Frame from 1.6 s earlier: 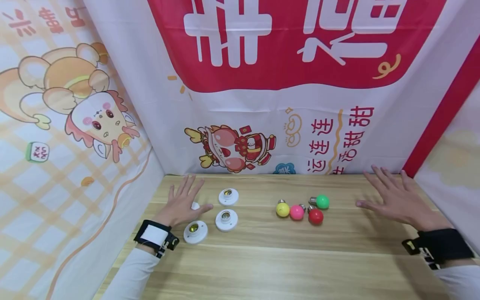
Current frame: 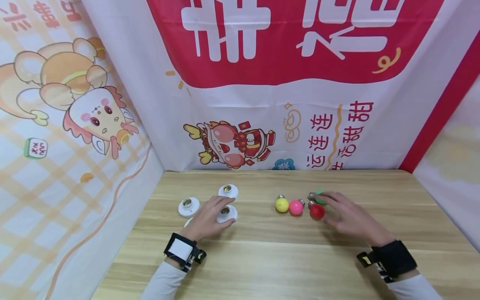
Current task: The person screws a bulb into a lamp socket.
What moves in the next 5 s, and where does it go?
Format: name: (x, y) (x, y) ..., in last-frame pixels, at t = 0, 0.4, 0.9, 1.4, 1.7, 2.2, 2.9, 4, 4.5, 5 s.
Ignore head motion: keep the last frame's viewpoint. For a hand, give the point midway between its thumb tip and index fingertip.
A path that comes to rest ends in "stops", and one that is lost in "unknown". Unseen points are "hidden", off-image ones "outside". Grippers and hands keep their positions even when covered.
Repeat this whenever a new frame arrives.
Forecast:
red light bulb: (317, 212) (317, 212) (314, 212) (316, 213) (317, 212) (318, 208) (315, 204) (302, 203) (296, 204) (289, 207)
white lamp socket: (227, 214) (227, 214) (228, 215) (228, 216) (229, 216) (230, 215) (237, 214) (252, 217) (260, 218) (266, 221)
left hand: (231, 209) (231, 212) (229, 214) (229, 217) (229, 217) (231, 215) (237, 214) (253, 216) (260, 218) (268, 222)
right hand: (313, 207) (308, 213) (306, 214) (306, 215) (306, 214) (308, 211) (306, 205) (293, 204) (287, 206) (281, 209)

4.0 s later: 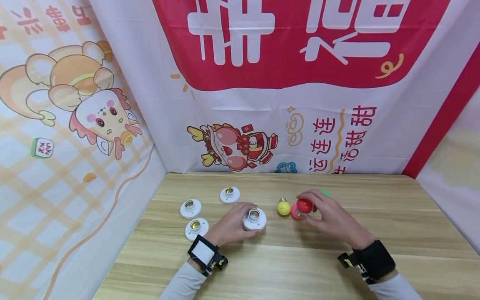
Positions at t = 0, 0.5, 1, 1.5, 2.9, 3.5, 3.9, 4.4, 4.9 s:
red light bulb: (305, 206) (298, 207) (291, 210) (285, 212) (283, 219) (283, 221) stops
white lamp socket: (254, 219) (262, 220) (268, 224) (275, 227) (279, 232) stops
left hand: (255, 218) (262, 221) (270, 225) (277, 225) (282, 226) stops
right hand: (295, 207) (290, 209) (284, 211) (278, 215) (277, 221) (278, 222) (276, 223) stops

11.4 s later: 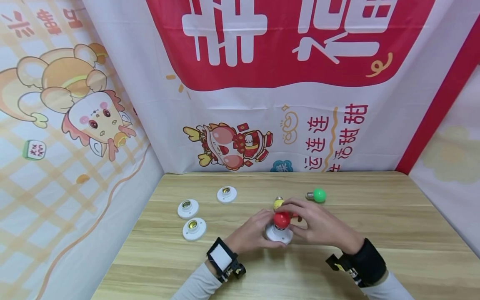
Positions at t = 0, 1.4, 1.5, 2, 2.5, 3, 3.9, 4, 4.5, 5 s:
red light bulb: (282, 220) (284, 220) (283, 220) (283, 221) (284, 221) (283, 223) (280, 219) (281, 219) (288, 216) (305, 217)
white lamp socket: (279, 233) (279, 234) (279, 235) (279, 235) (279, 236) (279, 235) (276, 234) (277, 234) (284, 231) (302, 230)
left hand: (282, 229) (283, 231) (282, 231) (282, 230) (282, 232) (281, 232) (280, 229) (280, 228) (280, 228) (297, 227)
right hand: (278, 220) (277, 223) (278, 221) (277, 222) (277, 223) (277, 224) (272, 221) (272, 220) (281, 219) (297, 217)

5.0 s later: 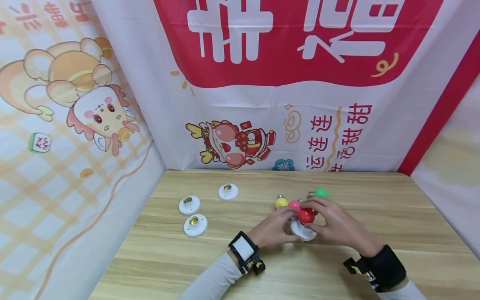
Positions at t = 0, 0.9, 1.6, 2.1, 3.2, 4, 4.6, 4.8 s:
red light bulb: (306, 216) (325, 217) stops
white lamp socket: (303, 229) (322, 230) stops
left hand: (298, 226) (315, 228) (316, 231) (313, 232) (233, 212) (200, 218) (198, 221) (196, 222)
right hand: (299, 216) (318, 218) (322, 220) (323, 220) (327, 194) (314, 193) stops

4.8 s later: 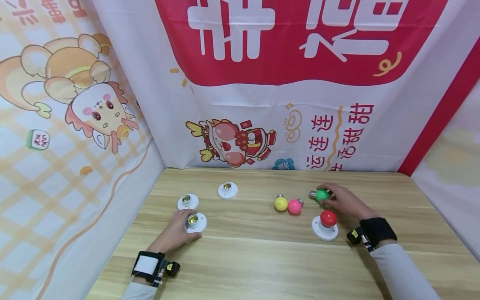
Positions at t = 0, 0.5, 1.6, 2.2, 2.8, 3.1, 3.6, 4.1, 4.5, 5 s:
green light bulb: (321, 195) (323, 195) (322, 191) (318, 191) (314, 192) (312, 192) (308, 195) (306, 196) (303, 197) (299, 198)
white lamp socket: (195, 223) (196, 222) (210, 218) (220, 218) (231, 218) (234, 218) (240, 218) (251, 217) (258, 217) (266, 218)
left hand: (196, 222) (197, 223) (211, 217) (221, 218) (231, 218) (234, 218) (240, 218) (251, 217) (258, 217) (266, 217)
right hand: (314, 195) (315, 195) (316, 191) (312, 192) (307, 193) (303, 194) (299, 196) (297, 198) (295, 198) (292, 199)

